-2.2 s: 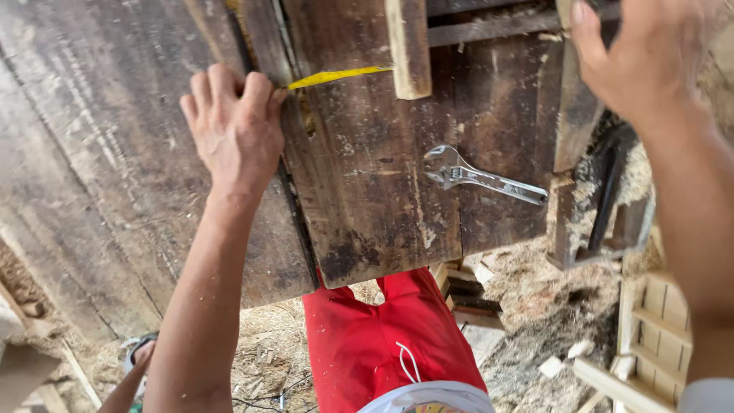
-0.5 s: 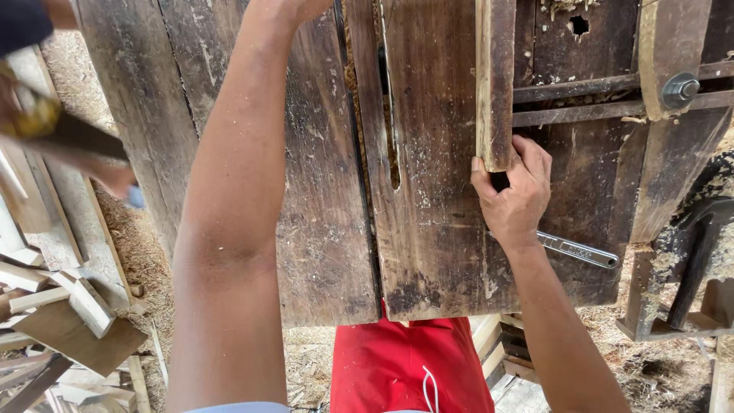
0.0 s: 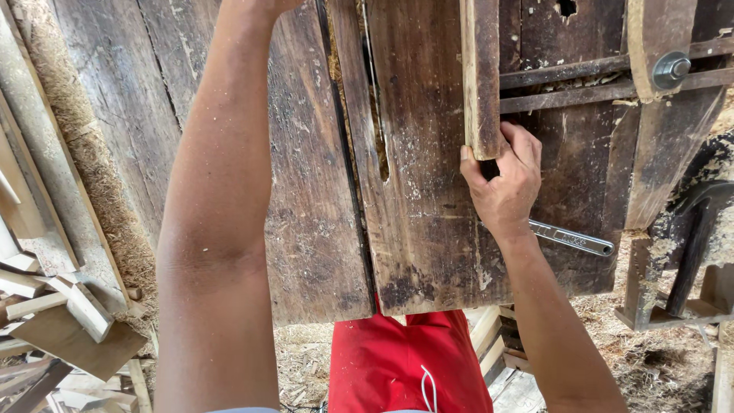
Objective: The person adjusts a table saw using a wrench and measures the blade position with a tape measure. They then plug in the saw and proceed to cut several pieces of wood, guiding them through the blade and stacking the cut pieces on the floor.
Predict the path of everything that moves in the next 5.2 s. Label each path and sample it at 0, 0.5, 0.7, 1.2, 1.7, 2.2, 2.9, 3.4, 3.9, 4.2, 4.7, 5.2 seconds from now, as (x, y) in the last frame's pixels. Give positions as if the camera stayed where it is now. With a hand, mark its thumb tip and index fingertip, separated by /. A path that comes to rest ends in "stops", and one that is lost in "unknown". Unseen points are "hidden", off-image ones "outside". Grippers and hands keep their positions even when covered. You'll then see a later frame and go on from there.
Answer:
red and yellow tape measure: hidden (300, 34) (345, 141) (356, 137) (328, 233) (335, 247) stops
silver adjustable wrench: (556, 234) (556, 234) (556, 234) (556, 234) (532, 235) (566, 207) (706, 74) (701, 98) (671, 111) (711, 74) (693, 92) (667, 106)
wooden saw fence with slotted rails: (482, 69) (482, 84) (481, 94) (484, 106) outside stops
right hand: (465, 150)/(483, 134) (452, 155)/(485, 137) (460, 155)/(485, 139) (465, 155)/(479, 142) (500, 248)/(526, 221) (553, 212)/(549, 219) (680, 78)/(672, 97) (682, 100)/(674, 126) (645, 119)/(621, 136) (688, 75)/(693, 101) (672, 98)/(655, 132) (639, 115)/(603, 138)

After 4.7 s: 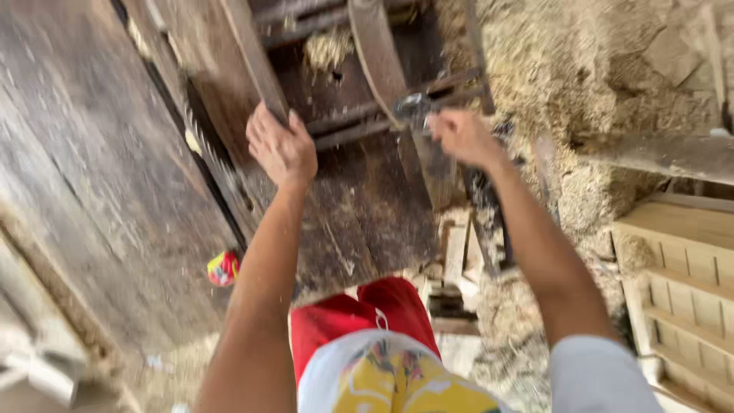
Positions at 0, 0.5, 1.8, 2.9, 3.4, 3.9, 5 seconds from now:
silver adjustable wrench: (429, 116) (411, 128) (422, 119) (429, 120) (416, 123) (431, 17) outside
right hand: (426, 119)/(432, 140) (408, 134)/(401, 151) (418, 112)/(426, 136) (423, 112)/(433, 135) (418, 120)/(418, 144) (420, 9)/(455, 39) outside/(412, 4)

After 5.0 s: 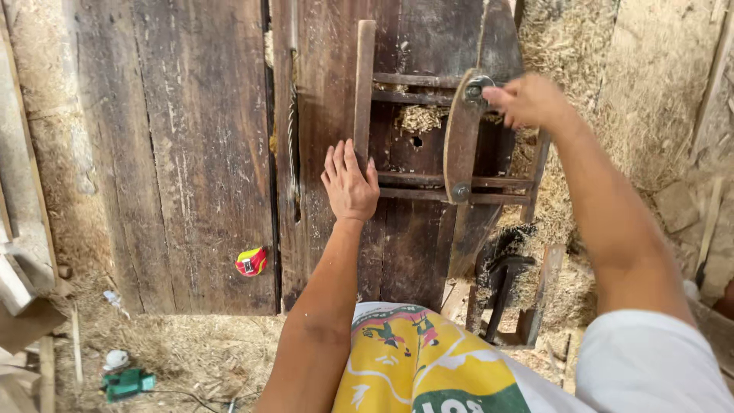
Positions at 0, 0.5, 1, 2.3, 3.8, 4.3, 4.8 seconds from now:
silver adjustable wrench: (493, 94) (428, 111) (415, 101) (525, 108) (447, 125) (524, 103) (502, 98)
right hand: (483, 94)/(503, 115) (450, 94)/(437, 94) (432, 85)/(406, 99) (552, 107)/(561, 123) (452, 113)/(432, 124) (511, 102)/(525, 110) (497, 97)/(513, 110)

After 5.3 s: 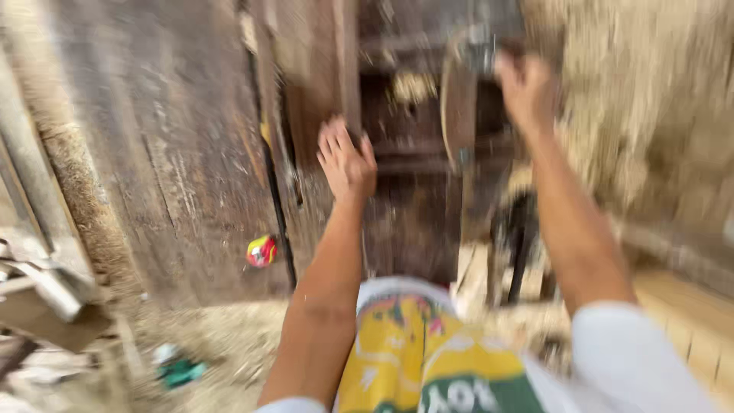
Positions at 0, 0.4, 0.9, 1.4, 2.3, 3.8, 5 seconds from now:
silver adjustable wrench: (493, 57) (510, 166) (501, 163) (504, 169) (438, 334) hidden hidden
left hand: (364, 136)/(339, 116) (363, 138)/(340, 119) (364, 135)/(339, 115) (347, 185)/(323, 157) (435, 348)/(448, 313) (205, 273)/(217, 267) outside
right hand: (493, 57)/(507, 78) (496, 166)/(511, 169) (485, 156)/(504, 160) (508, 162)/(511, 188) (434, 352)/(437, 329) (269, 314)/(267, 274) outside

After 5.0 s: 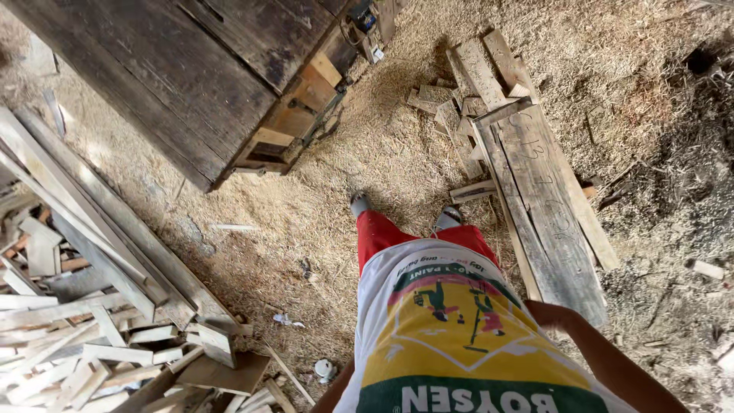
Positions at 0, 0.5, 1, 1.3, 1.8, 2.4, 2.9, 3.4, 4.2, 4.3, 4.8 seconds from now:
white power plug with cord: hidden hidden hidden hidden hidden hidden hidden (401, 62) (390, 84) (389, 81) (380, 81)
left hand: (392, 333)/(393, 325) (307, 171)/(311, 174) (371, 110)/(375, 122) (387, 72)/(394, 85) (388, 49)/(384, 61) (389, 50)/(392, 59) (421, 67)/(423, 68) (404, 69)/(403, 86) (389, 82)/(392, 91) (383, 78)/(393, 86) (376, 73)/(387, 82)
right hand: (503, 319)/(495, 313) (438, 225)/(446, 231) (412, 194)/(434, 216) (408, 201)/(436, 217) (389, 223)/(420, 240) (387, 217)/(416, 238) (386, 229)/(416, 247) (383, 229)/(410, 252) (400, 229)/(429, 246) stops

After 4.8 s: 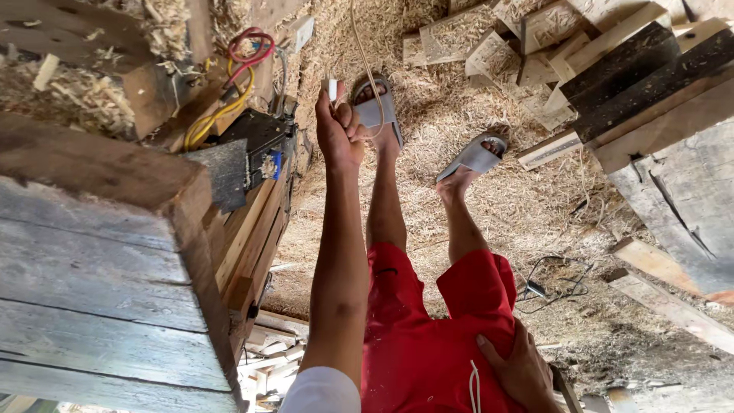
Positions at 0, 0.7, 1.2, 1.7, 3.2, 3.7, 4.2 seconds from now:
white power plug with cord: (333, 89) (319, 47) (309, 38) (301, 32) stops
left hand: (319, 87)/(345, 76) (322, 28)/(321, 26) (311, 17)/(313, 13) (407, 235)/(377, 212) (359, 384)/(371, 363) (359, 202)/(285, 150) (334, 208)/(319, 200)
right hand: (479, 338)/(521, 320) (471, 340)/(514, 324) (469, 338)/(512, 324) (489, 317)/(529, 289) (485, 378)/(507, 363) (297, 95)/(322, 96) outside/(259, 4)

